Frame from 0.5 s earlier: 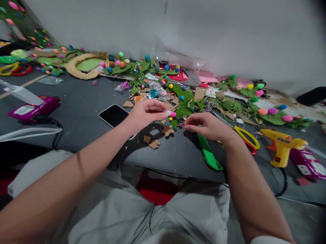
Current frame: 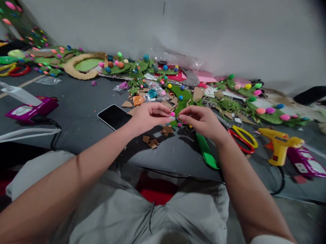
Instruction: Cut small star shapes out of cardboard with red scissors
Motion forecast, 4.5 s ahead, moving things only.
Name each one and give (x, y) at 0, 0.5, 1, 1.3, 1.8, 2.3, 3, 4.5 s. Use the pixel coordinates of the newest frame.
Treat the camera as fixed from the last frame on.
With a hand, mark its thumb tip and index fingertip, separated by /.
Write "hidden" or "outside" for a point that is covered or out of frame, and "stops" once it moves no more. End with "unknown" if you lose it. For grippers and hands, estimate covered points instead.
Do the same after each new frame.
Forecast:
scissors with red and yellow handles: (236, 134) (236, 134) (236, 134) (236, 134) (236, 134) (237, 133) (202, 101) (181, 118)
small whitish cardboard piece: (172, 119) (175, 122) (175, 122) (174, 123) (170, 116) (168, 114) (160, 101) (160, 101)
left hand: (176, 121)/(171, 114) (178, 125)/(174, 118) (178, 126)/(174, 118) (177, 126)/(173, 118) (174, 117)/(173, 115) (173, 117)/(171, 110) (166, 104)/(161, 101) (164, 103)/(159, 100)
right hand: (179, 117)/(179, 119) (173, 121)/(178, 123) (174, 118)/(178, 125) (184, 108)/(190, 117) (232, 111)/(233, 107) (233, 134)/(234, 130) (194, 114)/(208, 118) (176, 127)/(191, 129)

